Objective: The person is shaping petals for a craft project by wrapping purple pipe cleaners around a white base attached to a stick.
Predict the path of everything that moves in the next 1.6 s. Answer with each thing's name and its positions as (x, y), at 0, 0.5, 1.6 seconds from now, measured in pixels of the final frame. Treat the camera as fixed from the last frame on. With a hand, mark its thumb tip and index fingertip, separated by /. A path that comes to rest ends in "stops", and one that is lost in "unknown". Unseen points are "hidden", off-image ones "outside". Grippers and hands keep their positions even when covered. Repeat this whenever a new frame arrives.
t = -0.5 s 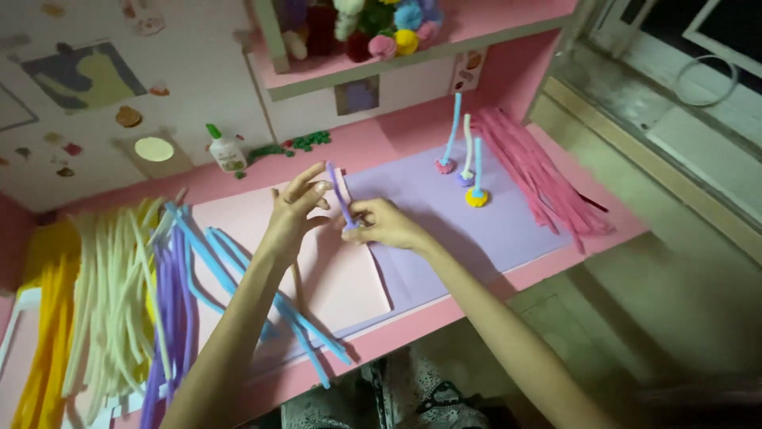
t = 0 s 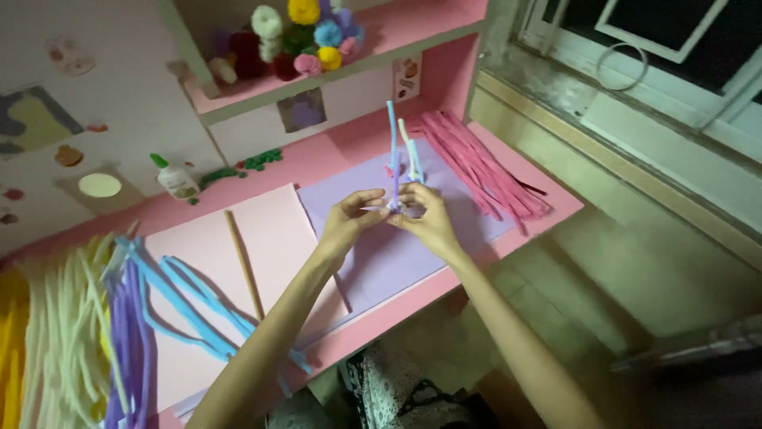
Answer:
purple pipe cleaner flower with white base: (395, 195) (432, 194) (439, 184)
left hand: (389, 211)/(383, 193) (426, 208)/(426, 198) (416, 195)/(420, 197)
right hand: (381, 219)/(392, 189) (425, 217)/(434, 186) (455, 178)/(460, 167)

